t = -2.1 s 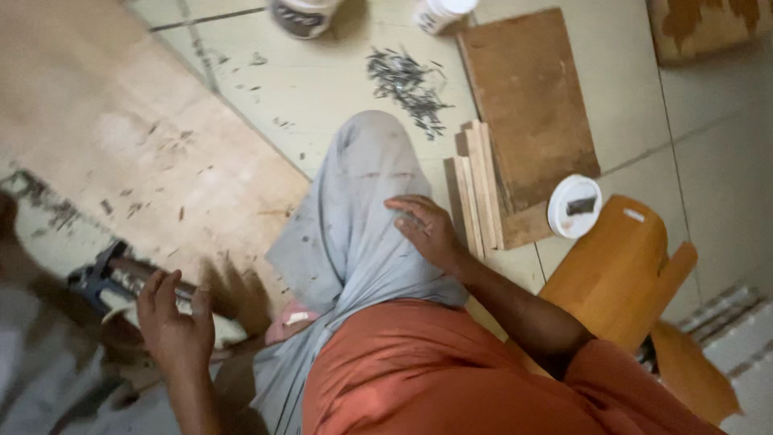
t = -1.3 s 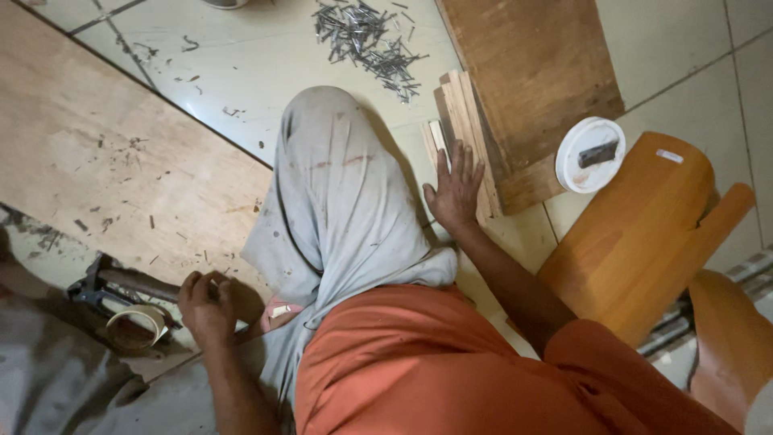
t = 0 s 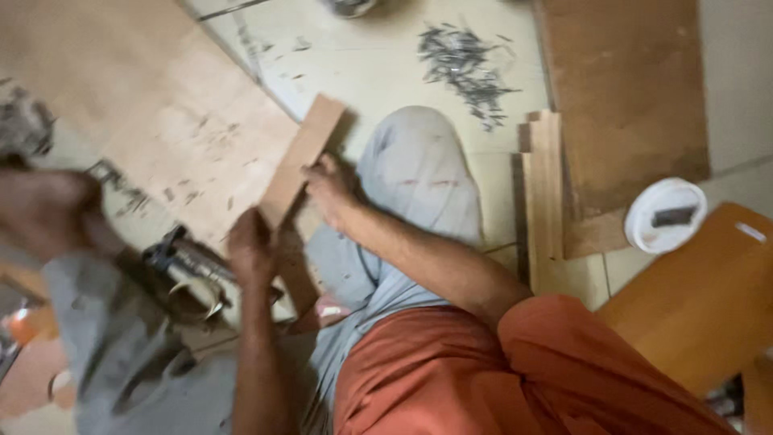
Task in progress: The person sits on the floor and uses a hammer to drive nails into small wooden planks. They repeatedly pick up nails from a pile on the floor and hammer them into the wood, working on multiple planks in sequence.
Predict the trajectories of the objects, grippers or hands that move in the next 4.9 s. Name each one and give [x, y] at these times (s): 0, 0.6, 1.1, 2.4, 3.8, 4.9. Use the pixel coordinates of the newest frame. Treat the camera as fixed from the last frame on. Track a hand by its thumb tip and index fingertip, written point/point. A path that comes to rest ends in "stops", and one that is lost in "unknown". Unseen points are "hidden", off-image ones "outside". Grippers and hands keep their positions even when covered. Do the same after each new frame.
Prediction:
small wooden plank: [296, 167] [268, 180] stops
hammer with wooden handle: [210, 259] [210, 259] [210, 259] [210, 259] [207, 266] [272, 196]
small metal nails: hidden hidden hidden [472, 83] [398, 81] [302, 123]
left hand: [281, 218]/[265, 217] [238, 226]/[229, 215] [267, 249]/[258, 225] [269, 243]/[257, 232] [232, 258]/[219, 265] [310, 219]/[297, 205]
right hand: [293, 157]/[302, 154] [444, 100]/[450, 69] [431, 85]/[432, 82] [460, 80]/[462, 69] [394, 80]/[389, 63] [285, 126]/[281, 121]

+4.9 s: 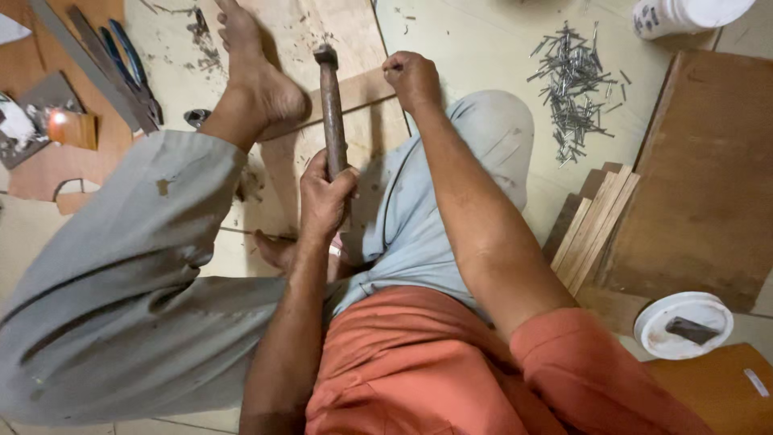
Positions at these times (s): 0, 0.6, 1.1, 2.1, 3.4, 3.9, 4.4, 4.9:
small wooden plank: [324, 104] [324, 104] [324, 104] [338, 104] [343, 101] [342, 101] [345, 98] [349, 96]
hammer with wooden handle: [333, 121] [361, 118] [370, 115] [350, 131] [328, 124] [342, 123] [341, 110] [369, 113]
small metal nails: [393, 68] [398, 78] [402, 80] [411, 94] [412, 96] [410, 92] hidden hidden
left hand: [357, 161]/[350, 142] [370, 159]/[359, 139] [379, 146]/[369, 127] [360, 152]/[352, 140] [349, 169]/[347, 138] [358, 151]/[354, 138] [348, 146]/[346, 133] [371, 143]/[366, 124]
right hand: [375, 63]/[374, 56] [386, 68]/[384, 60] [387, 69]/[386, 59] [396, 76]/[402, 71] [398, 76]/[400, 73] [396, 77]/[400, 74] [407, 69]/[410, 59] [415, 70]/[415, 65]

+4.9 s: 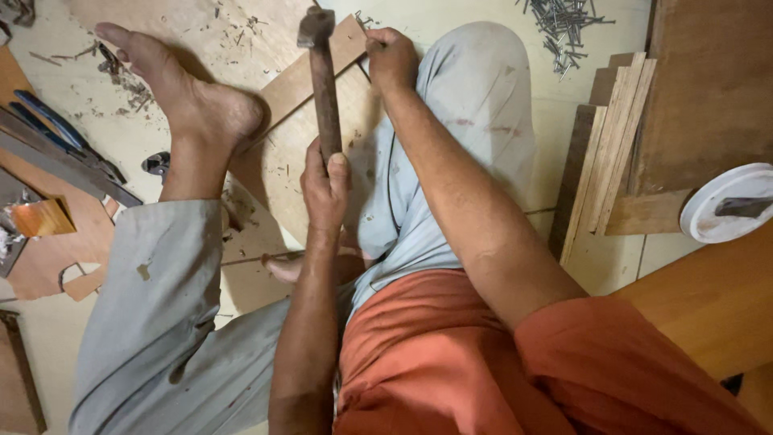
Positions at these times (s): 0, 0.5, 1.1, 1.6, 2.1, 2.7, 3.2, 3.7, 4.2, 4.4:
small wooden plank: [297, 80] [299, 81] [297, 83] [300, 79] [296, 83] [296, 84] [289, 97] [282, 99] [292, 140] [296, 136]
hammer with wooden handle: [325, 99] [311, 110] [310, 84] [280, 99] [274, 133] [316, 88] [260, 154] stops
left hand: [340, 130]/[328, 108] [338, 134]/[332, 106] [330, 129]/[327, 117] [319, 147]/[315, 123] [319, 153]/[315, 132] [325, 122]/[321, 126] [278, 187]/[293, 185] stops
right hand: [360, 20]/[358, 13] [363, 25]/[358, 15] [367, 17]/[359, 15] [361, 21]/[354, 15] [359, 19]/[357, 15] [364, 18]/[360, 11] [303, 71]/[268, 56] [304, 81]/[287, 73] [293, 125]/[288, 126] [294, 131]/[289, 132]

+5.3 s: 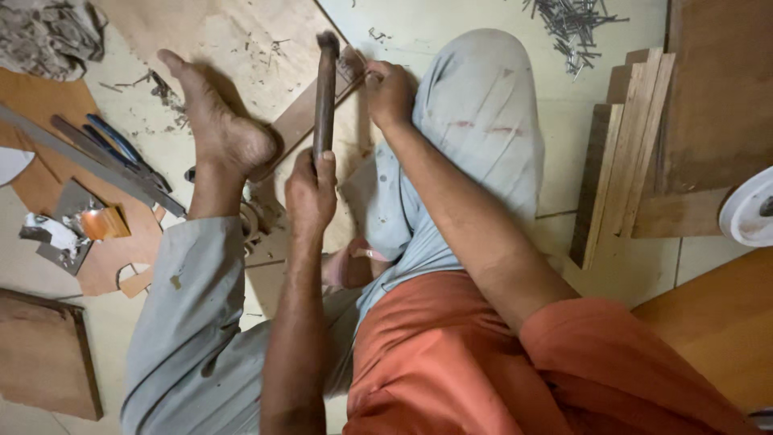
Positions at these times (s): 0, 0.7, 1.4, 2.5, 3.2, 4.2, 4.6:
hammer with wooden handle: [324, 111] [341, 100] [328, 123] [315, 122] [319, 124] [333, 157] [328, 137]
left hand: [328, 146]/[323, 148] [339, 165]/[319, 138] [338, 132]/[335, 144] [334, 149]/[327, 148] [337, 136]/[326, 144] [341, 173]/[341, 185] [348, 143]/[338, 145]
right hand: [360, 58]/[360, 46] [363, 56]/[361, 50] [364, 55]/[364, 52] [364, 55]/[363, 49] [357, 46]/[358, 44] [342, 57]/[342, 37] [360, 50]/[349, 32]

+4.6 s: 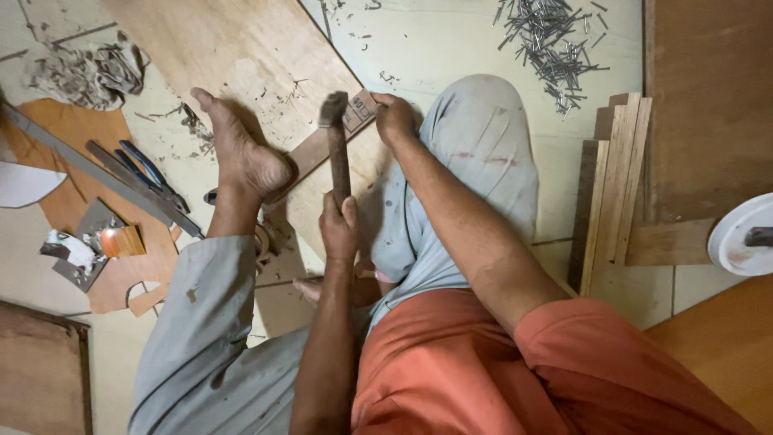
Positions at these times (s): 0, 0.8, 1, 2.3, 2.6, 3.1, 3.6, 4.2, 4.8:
small wooden plank: [318, 147] [322, 146] [325, 148] [321, 146] [321, 146] [330, 146] [339, 138] [329, 119] [325, 115]
hammer with wooden handle: [339, 166] [355, 201] [357, 199] [355, 212] [350, 224] stops
small metal nail: hidden hidden hidden hidden hidden hidden hidden [518, 32] [383, 82]
left hand: [356, 171]/[347, 174] [361, 216]/[375, 231] [360, 214]/[372, 231] [352, 230]/[366, 253] [341, 204]/[332, 207] [343, 150]/[324, 124] [343, 137]/[346, 122] [347, 123]/[324, 96] [329, 113]/[320, 98]
right hand: [370, 92]/[361, 76] [353, 95]/[363, 86] [361, 100]/[363, 84] [516, 48]/[517, 49] [517, 51]/[518, 51] [540, 32]/[538, 26] [528, 41]/[526, 45] [505, 20]/[505, 22] [372, 81]/[370, 64]

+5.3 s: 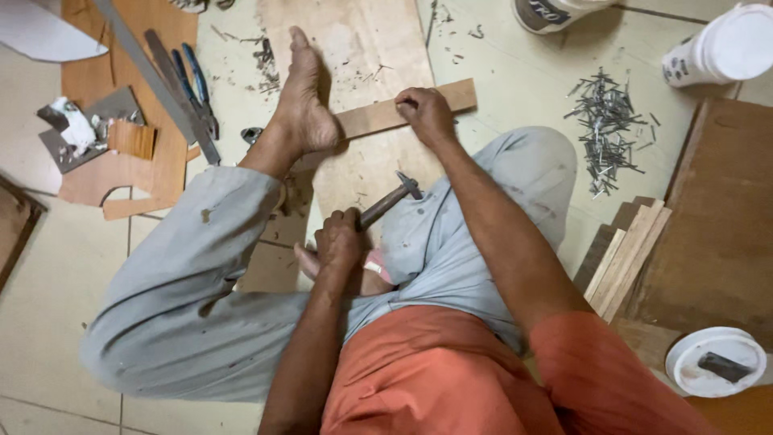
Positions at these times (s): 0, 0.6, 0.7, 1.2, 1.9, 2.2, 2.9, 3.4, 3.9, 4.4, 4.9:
small wooden plank: [386, 115] [386, 115] [386, 115] [386, 115] [386, 115] [381, 119] [376, 121] [383, 121] [447, 112] [434, 114] [433, 116]
hammer with wooden handle: [374, 213] [377, 213] [377, 210] [371, 159] [375, 154] [371, 149] [375, 155] [367, 157] [396, 150] [412, 151] [413, 154]
left hand: [362, 225]/[360, 213] [373, 226]/[366, 213] [372, 232]/[361, 219] [380, 201]/[362, 179] [376, 198]/[363, 174] [371, 196]/[358, 175] [375, 199]/[360, 174] [372, 196]/[355, 176] [393, 194]/[379, 175] [406, 194]/[392, 175] [407, 189]/[396, 170]
right hand: [388, 99]/[389, 91] [391, 103]/[391, 96] [392, 104]/[393, 91] [396, 110]/[395, 76] [397, 110]/[393, 79] [426, 117]/[418, 75] [427, 121]/[417, 79] [428, 100]/[424, 93] [503, 120]/[476, 96] [485, 133]/[459, 102] [481, 137]/[456, 102]

